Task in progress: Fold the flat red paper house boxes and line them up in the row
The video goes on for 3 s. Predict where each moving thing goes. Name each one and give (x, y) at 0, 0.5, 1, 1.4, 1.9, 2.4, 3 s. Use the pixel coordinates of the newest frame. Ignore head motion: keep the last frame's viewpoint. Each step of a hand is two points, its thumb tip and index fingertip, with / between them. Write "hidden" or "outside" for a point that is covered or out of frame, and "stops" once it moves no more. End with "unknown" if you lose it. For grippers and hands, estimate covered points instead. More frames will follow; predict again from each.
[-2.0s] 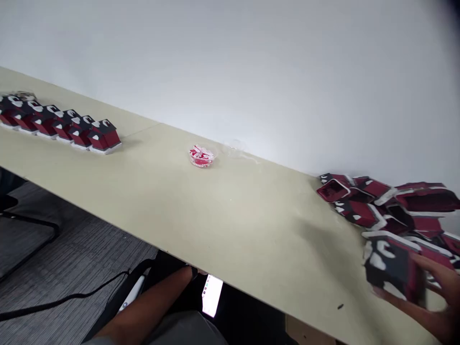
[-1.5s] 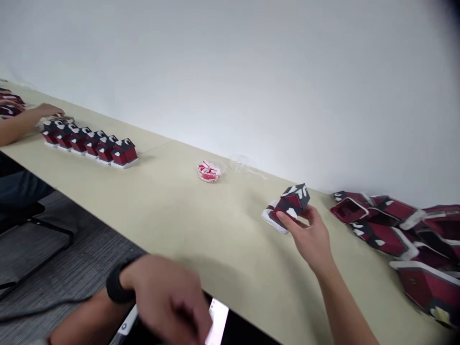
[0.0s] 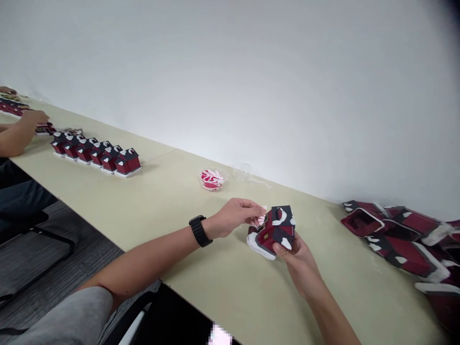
red paper house with dark snowy roof: (274, 232) (269, 235) (260, 242) (248, 257) (252, 243) (149, 178) (139, 167)
small red-and-white striped awning: (262, 217) (260, 227) (254, 230) hidden hidden hidden hidden
left hand: (270, 211)/(265, 218) (271, 223)/(261, 225) (262, 200)/(257, 208) (264, 215)/(264, 236) (275, 253)/(267, 225) (165, 175)/(165, 159) (150, 166)/(156, 152)
right hand: (274, 239)/(273, 222) (265, 246)/(269, 223) (267, 252)/(261, 235) (250, 261)/(246, 252) (248, 253)/(258, 228) (260, 245)/(260, 231) (261, 245)/(260, 234)

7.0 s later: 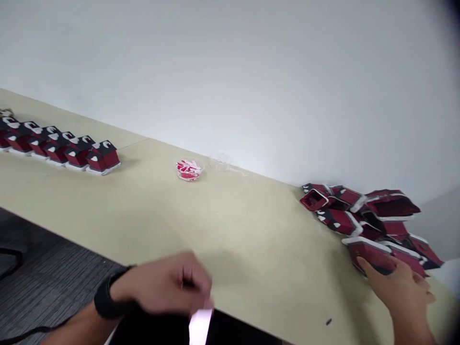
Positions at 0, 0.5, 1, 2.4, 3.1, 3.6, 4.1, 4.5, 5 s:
red paper house with dark snowy roof: hidden hidden (313, 256) (263, 226) (251, 216) (251, 213) stops
small red-and-white striped awning: hidden hidden hidden (220, 176) (237, 209) (237, 203) (240, 208) stops
left hand: (212, 269)/(196, 276) (189, 169)/(185, 175) (193, 170)/(186, 173) (220, 174)/(222, 178) (242, 211)/(240, 210) (241, 204)/(238, 203) (242, 202)/(240, 209) stops

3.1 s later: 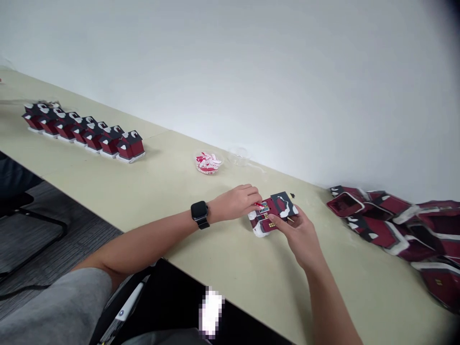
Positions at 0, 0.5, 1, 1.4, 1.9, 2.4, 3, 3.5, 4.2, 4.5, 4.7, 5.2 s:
red paper house with dark snowy roof: (273, 214) (273, 211) (272, 208) (270, 209) (270, 209) (251, 221) (248, 223) (223, 199) (149, 157) (140, 154) (133, 153) hidden
small red-and-white striped awning: (258, 205) (259, 199) (262, 205) (260, 205) (262, 206) (248, 219) (245, 224) hidden hidden hidden hidden hidden
left hand: (264, 208)/(261, 206) (263, 200)/(259, 199) (264, 198)/(260, 206) (264, 200)/(258, 205) (266, 198)/(258, 206) (266, 192)/(258, 203) (261, 188)/(251, 207) (235, 192)/(235, 180) (156, 153)/(161, 141) (146, 151)/(150, 138) (138, 149)/(142, 136) (144, 133)/(141, 126)
right hand: (271, 213)/(277, 203) (269, 210)/(279, 200) (263, 212)/(282, 199) (259, 214)/(280, 199) (260, 214)/(280, 200) (249, 221)/(256, 200) (243, 225)/(251, 202) (251, 216)/(265, 196) (255, 215)/(261, 202) (255, 216)/(260, 203) (255, 217)/(260, 204) (259, 212)/(260, 206)

